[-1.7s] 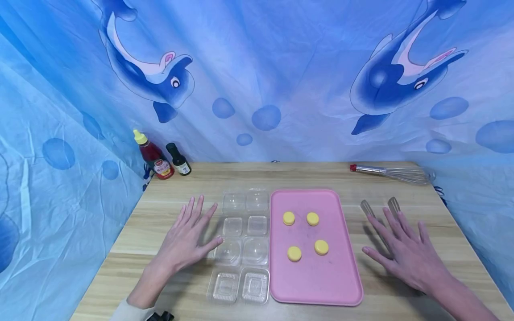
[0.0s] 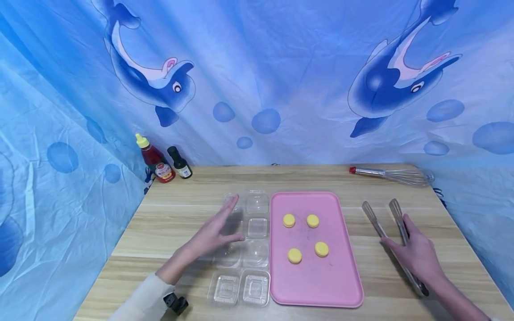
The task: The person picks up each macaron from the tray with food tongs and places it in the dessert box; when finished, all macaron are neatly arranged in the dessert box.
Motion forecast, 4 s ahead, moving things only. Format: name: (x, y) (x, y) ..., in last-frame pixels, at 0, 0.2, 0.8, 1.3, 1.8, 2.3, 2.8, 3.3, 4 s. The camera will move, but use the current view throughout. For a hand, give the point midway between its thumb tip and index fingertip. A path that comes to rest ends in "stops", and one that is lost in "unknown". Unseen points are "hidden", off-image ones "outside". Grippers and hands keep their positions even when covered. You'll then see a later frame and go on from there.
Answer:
metal food tongs: (400, 248) (400, 247) (398, 246) (382, 236) (355, 237) (347, 242) (347, 239) (349, 238) (330, 228)
yellow macaron: (312, 221) (312, 221) (312, 221) (312, 221) (312, 221) (312, 221) (313, 222) (314, 220) (292, 215)
left hand: (235, 218) (240, 223) (245, 227) (247, 227) stops
right hand: (394, 226) (393, 226) (391, 229) (373, 227) (339, 232) (333, 237) (335, 236) (336, 235) (314, 229)

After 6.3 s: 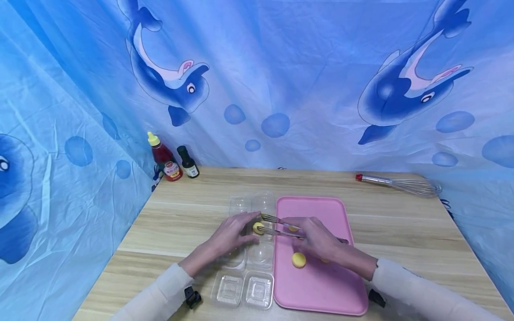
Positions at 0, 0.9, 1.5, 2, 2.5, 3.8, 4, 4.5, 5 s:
metal food tongs: (300, 232) (305, 232) (300, 232) (302, 233) (301, 230) (308, 223) (319, 221) (331, 230) (332, 232)
left hand: (255, 228) (255, 228) (254, 230) (255, 230) (255, 230) (254, 231) (252, 230) (234, 222) (231, 226)
right hand: (282, 233) (285, 234) (281, 234) (280, 235) (280, 233) (286, 224) (293, 222) (307, 231) (311, 234)

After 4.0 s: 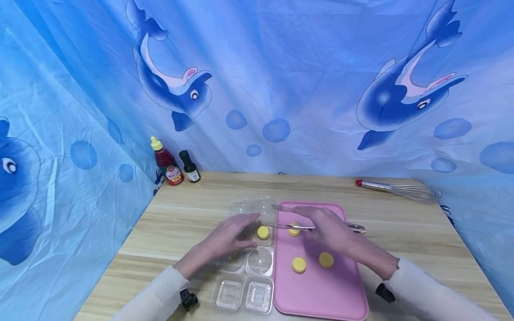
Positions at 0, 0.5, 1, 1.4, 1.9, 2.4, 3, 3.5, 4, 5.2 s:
metal food tongs: (318, 222) (331, 231) (332, 234) (332, 235) (332, 235) (330, 231) (313, 226) (287, 231) (275, 232) (272, 230)
yellow macaron: (294, 230) (294, 230) (294, 230) (294, 230) (294, 229) (291, 225) (273, 223) (248, 231) (237, 232) (237, 232)
left hand: (253, 232) (234, 224) (231, 228) (232, 231) unknown
right hand: (293, 223) (306, 232) (310, 235) (312, 236) (313, 237) (311, 232) (293, 228) (267, 233) (257, 234) (255, 232)

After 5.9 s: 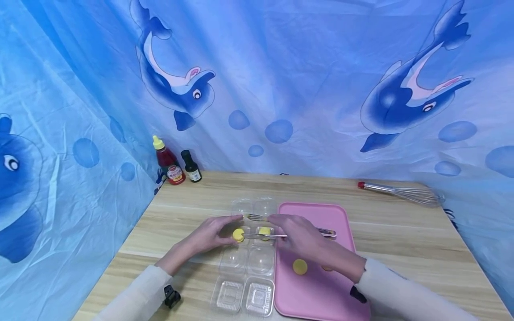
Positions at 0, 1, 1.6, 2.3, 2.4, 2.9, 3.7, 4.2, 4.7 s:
metal food tongs: (288, 230) (364, 258) (379, 269) (380, 270) (379, 270) (379, 270) (361, 262) (328, 273) (312, 282)
yellow macaron: (327, 266) (327, 266) (327, 266) (327, 266) (327, 266) (328, 261) (310, 259) (279, 279) (264, 292)
left hand: (235, 232) (252, 257) (256, 295) (255, 302) stops
right hand: (268, 232) (340, 260) (355, 269) (357, 272) (357, 272) (359, 271) (340, 266) (309, 279) (292, 290)

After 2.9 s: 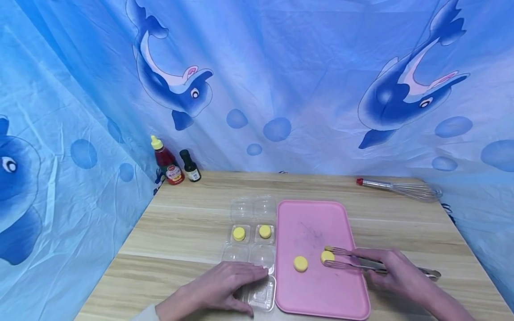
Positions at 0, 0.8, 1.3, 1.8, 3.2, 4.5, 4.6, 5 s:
metal food tongs: (378, 265) (361, 258) (328, 269) (312, 278) (307, 281) (338, 266) (341, 265) (348, 263)
yellow macaron: (328, 258) (309, 256) (279, 276) (264, 289) stops
left hand: (256, 298) (256, 298) (257, 297) (256, 298) (256, 297) (239, 284) (235, 284) (229, 288)
right hand: (358, 266) (340, 262) (309, 276) (292, 287) (287, 291) (318, 272) (321, 270) (325, 265)

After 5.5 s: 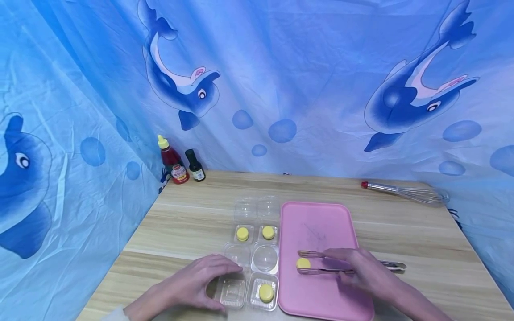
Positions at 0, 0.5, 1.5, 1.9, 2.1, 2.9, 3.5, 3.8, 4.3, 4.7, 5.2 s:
metal food tongs: (349, 265) (349, 265) (347, 263) (339, 263) (330, 263) (279, 280) (274, 279) (274, 279) (275, 280) (276, 279) (290, 274)
yellow macaron: (304, 265) (303, 265) (302, 264) (293, 264) (283, 266) (236, 293) stops
right hand: (329, 267) (329, 268) (327, 267) (319, 267) (310, 267) (259, 288) (254, 289) (253, 289) (254, 288) (254, 288) (269, 281)

